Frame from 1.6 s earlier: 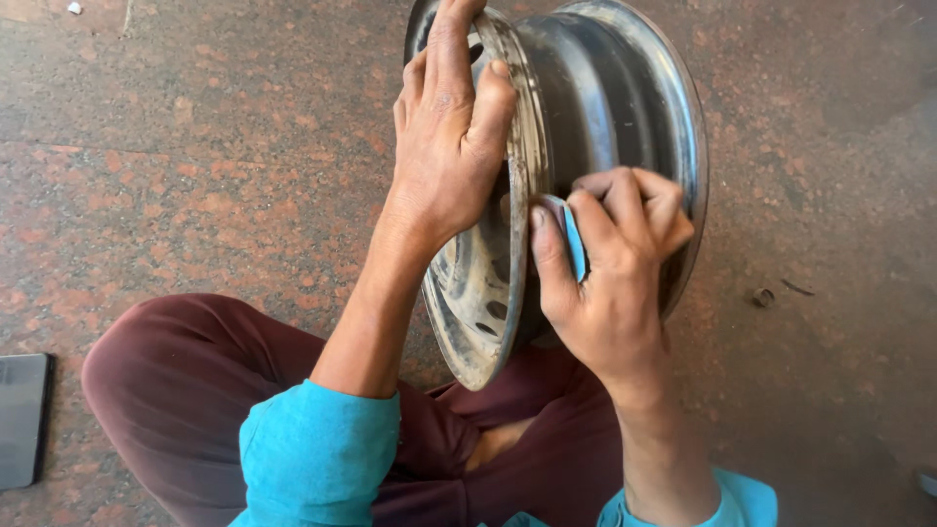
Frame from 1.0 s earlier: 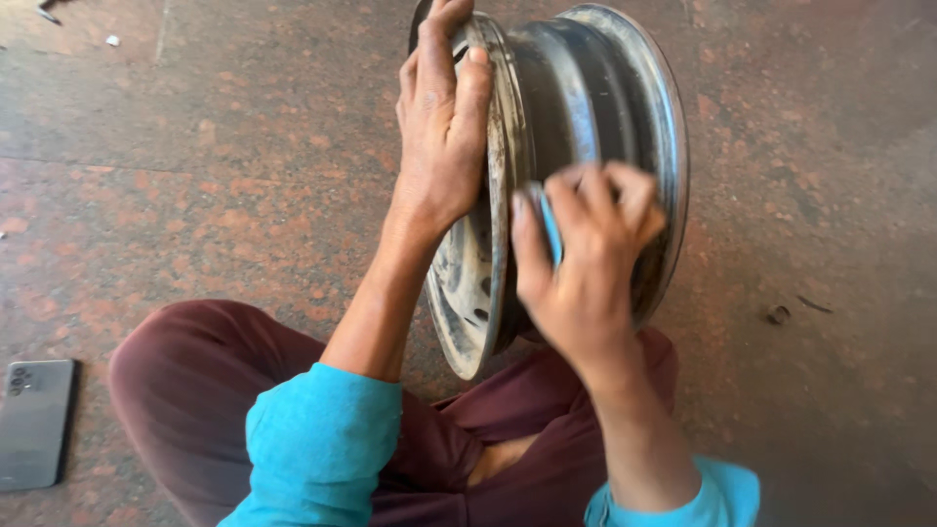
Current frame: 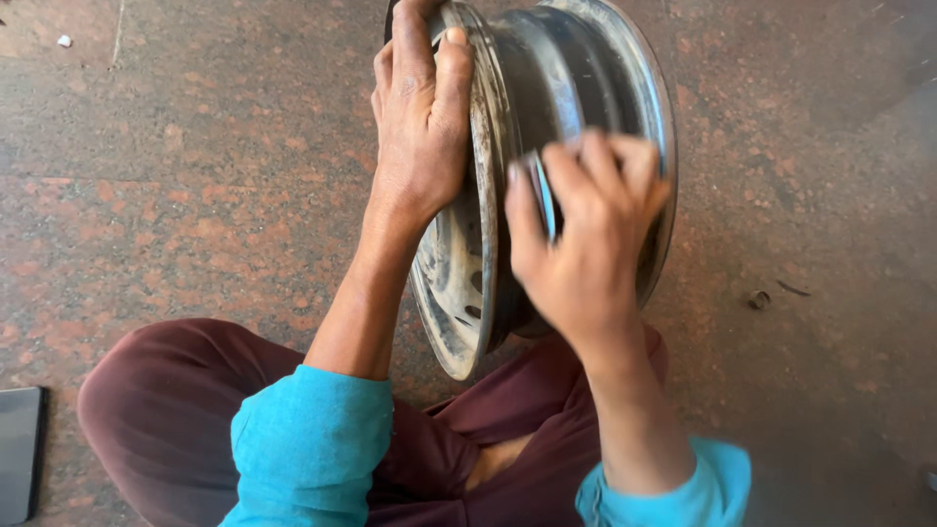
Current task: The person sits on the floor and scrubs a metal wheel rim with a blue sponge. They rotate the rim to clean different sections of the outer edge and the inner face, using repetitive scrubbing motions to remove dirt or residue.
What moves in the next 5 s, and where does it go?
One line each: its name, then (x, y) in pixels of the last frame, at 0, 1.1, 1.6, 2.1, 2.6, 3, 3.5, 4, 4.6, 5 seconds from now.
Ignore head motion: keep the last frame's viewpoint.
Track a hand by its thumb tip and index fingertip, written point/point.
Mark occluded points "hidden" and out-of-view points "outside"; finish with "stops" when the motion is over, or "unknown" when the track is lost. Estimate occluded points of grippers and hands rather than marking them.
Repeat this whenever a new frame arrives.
metal wheel rim: (536, 173) (543, 191) (547, 191) (545, 192) (539, 184) (535, 165) (536, 162) (538, 168) (555, 184) (550, 186)
blue and purple abrasive pad: (543, 195) (534, 68) (528, 40) (540, 70) (534, 109) (544, 194) (550, 175) (548, 169) (545, 56) (568, 156)
left hand: (455, 46)/outside (480, 94)/(456, 27) (485, 106)/(461, 33) (477, 85)/(452, 22) (457, 51)/(448, 5) (459, 17)/outside (462, 25)/outside (468, 51)/outside (493, 94)/(474, 22) (485, 79)/(467, 11)
right hand: (513, 185)/(532, 176) (507, 63)/(526, 48) (507, 53)/(517, 33) (512, 75)/(529, 49) (497, 104)/(518, 86) (505, 175)/(526, 170) (520, 160)/(539, 155) (526, 161)/(539, 155) (511, 55)/(533, 41) (535, 141)/(546, 119)

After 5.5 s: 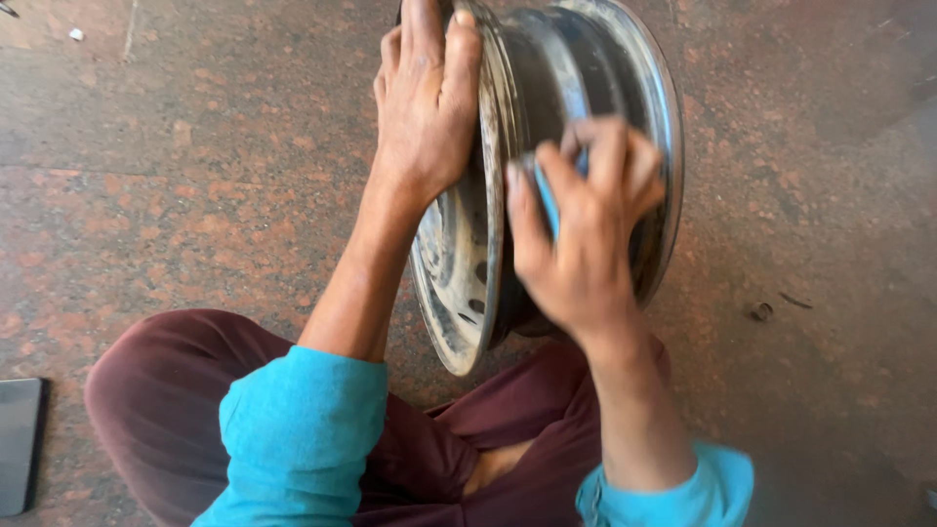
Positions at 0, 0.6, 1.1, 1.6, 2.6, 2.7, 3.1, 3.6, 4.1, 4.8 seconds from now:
metal wheel rim: (539, 173) (536, 182) (537, 176) (542, 183) (548, 185) (545, 189) (554, 208) (556, 183) (561, 181) (559, 198)
blue and purple abrasive pad: (543, 195) (528, 77) (528, 64) (532, 53) (530, 37) (548, 76) (523, 24) outside (573, 16) (535, 55)
left hand: (464, 32)/outside (463, 41)/outside (460, 26)/outside (471, 54)/outside (491, 87)/(474, 16) (488, 91)/(470, 21) (503, 111)/(480, 32) (574, 209)/(519, 124) (576, 220)/(518, 131) (505, 308)/(520, 232)
right hand: (505, 179)/(523, 175) (496, 72)/(522, 50) (504, 61)/(519, 54) (501, 58)/(518, 48) (508, 46)/(526, 34) (522, 81)/(537, 68) (495, 30)/(510, 17) outside outside/(584, 9) (539, 58)/(525, 43)

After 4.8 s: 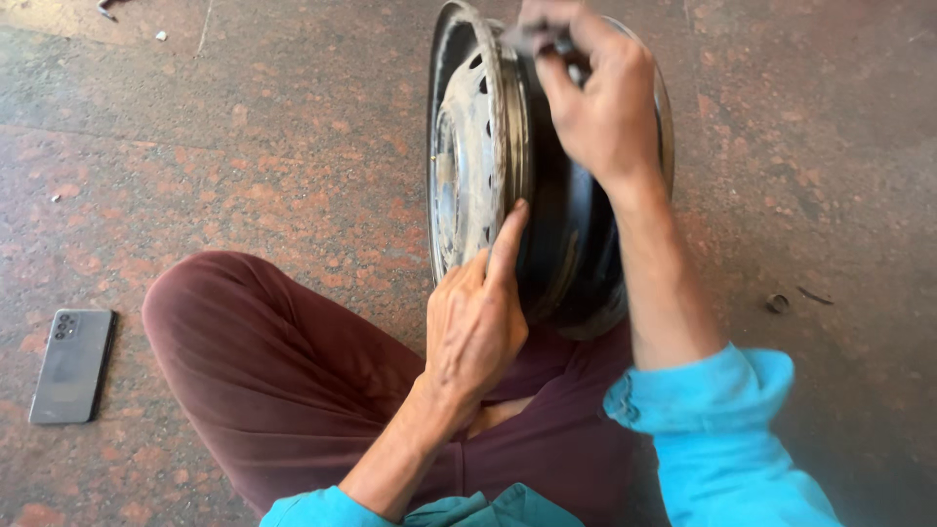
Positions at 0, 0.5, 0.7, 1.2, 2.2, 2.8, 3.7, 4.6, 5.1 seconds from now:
metal wheel rim: (550, 170) (540, 179) (541, 169) (538, 158) (538, 150) (541, 150) (533, 139) stops
blue and purple abrasive pad: (533, 41) hidden hidden hidden (525, 86) (546, 86) (526, 31) (545, 96) (553, 85)
left hand: (499, 273)/(513, 198) (475, 116)/(463, 73) (480, 113)/(470, 65) (484, 105)/(475, 55) (485, 75)/(479, 35) (489, 97)/(483, 51) (486, 116)/(476, 66) (484, 112)/(473, 71) (487, 118)/(475, 68)
right hand: (537, 44)/(525, 31) (541, 127)/(496, 60) (522, 246)/(492, 183) (539, 234)/(501, 144) (535, 94)/(526, 50) (532, 96)/(553, 50) (501, 23)/(508, 18) (515, 94)/(524, 85) (521, 74)/(535, 66)

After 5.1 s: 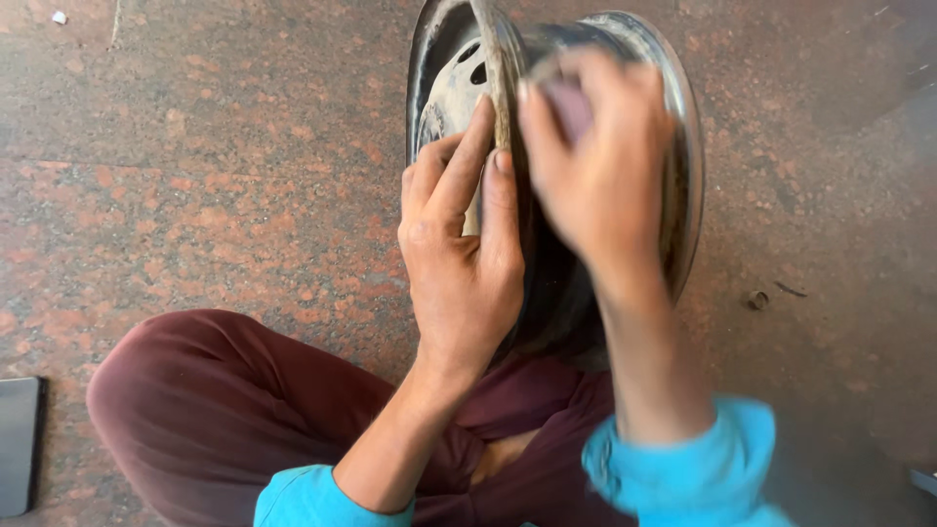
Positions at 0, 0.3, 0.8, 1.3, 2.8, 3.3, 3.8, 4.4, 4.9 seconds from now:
blue and purple abrasive pad: (567, 107) (575, 92) (573, 112) (566, 89) (534, 25) (533, 23) outside (564, 80) (564, 62)
left hand: (502, 166)/(484, 103) (508, 165)/(489, 109) (506, 152)/(489, 97) (503, 146)/(489, 94) (499, 121)/(490, 63) (500, 115)/(492, 57) (501, 120)/(492, 62) (514, 139)/(508, 77) (514, 148)/(508, 87)
right hand: (529, 94)/(544, 83) (549, 90)/(560, 70) (541, 107)/(555, 96) (538, 90)/(544, 76) (515, 39)/(528, 36) (518, 41)/(533, 31) outside (538, 80)/(551, 70) (540, 61)/(553, 57)

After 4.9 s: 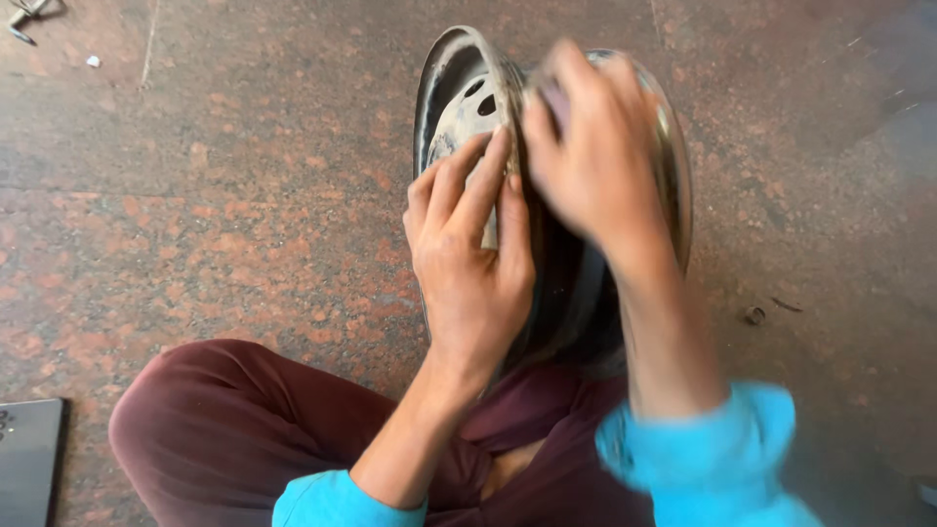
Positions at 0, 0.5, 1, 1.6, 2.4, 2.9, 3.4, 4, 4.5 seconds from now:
blue and purple abrasive pad: (553, 105) (552, 119) (541, 90) (551, 189) (508, 52) (505, 50) (502, 24) (520, 68) (536, 74)
left hand: (510, 188)/(503, 134) (508, 214)/(501, 158) (506, 211)/(498, 157) (509, 179)/(498, 122) (496, 174)/(488, 120) (500, 178)/(491, 124) (496, 158)/(486, 105) (503, 181)/(493, 127) (504, 176)/(496, 119)
right hand: (531, 105)/(544, 101) (525, 120)/(538, 110) (523, 95)/(531, 91) (535, 166)/(542, 164) (484, 43)/(496, 38) (482, 44)/(493, 42) (482, 19)/(490, 18) (502, 73)/(517, 69) (512, 71)/(529, 61)

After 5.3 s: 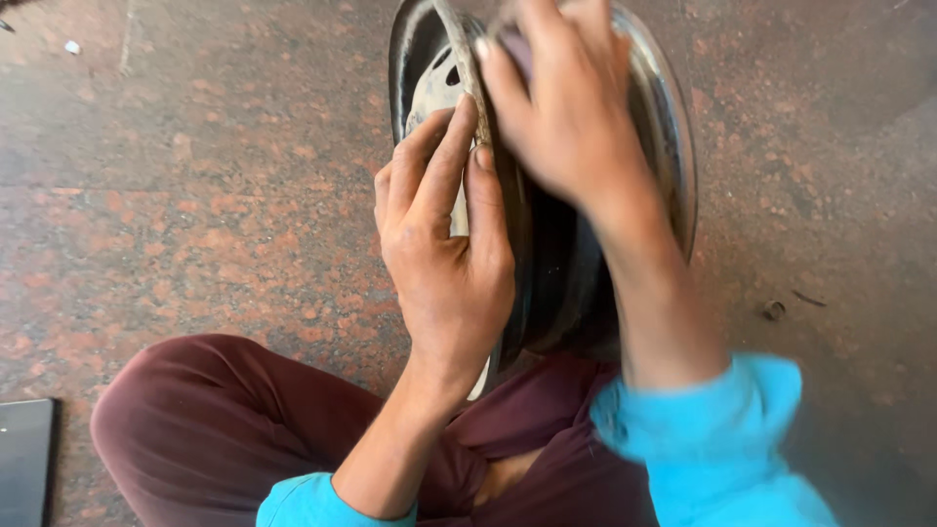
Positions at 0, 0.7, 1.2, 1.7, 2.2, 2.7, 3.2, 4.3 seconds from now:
metal wheel rim: (542, 184) (546, 183) (543, 179) (545, 179) (546, 174) (539, 169) (538, 164) (542, 161)
blue and purple abrasive pad: (515, 54) (535, 85) (523, 47) (508, 31) (518, 39) (506, 28) (499, 20) (520, 23)
left hand: (483, 161)/(469, 108) (487, 143)/(475, 88) (490, 153)/(481, 95) (479, 126)/(469, 74) (480, 97)/(470, 50) (472, 86)/(462, 31) (466, 83)/(455, 32) (480, 90)/(459, 35)
right hand: (493, 49)/(510, 35) (507, 77)/(520, 68) (503, 44)/(520, 36) (493, 34)/(499, 5) (489, 36)/(506, 22) (489, 23)/(499, 18) (477, 19)/(491, 14) (513, 41)/(523, 9)

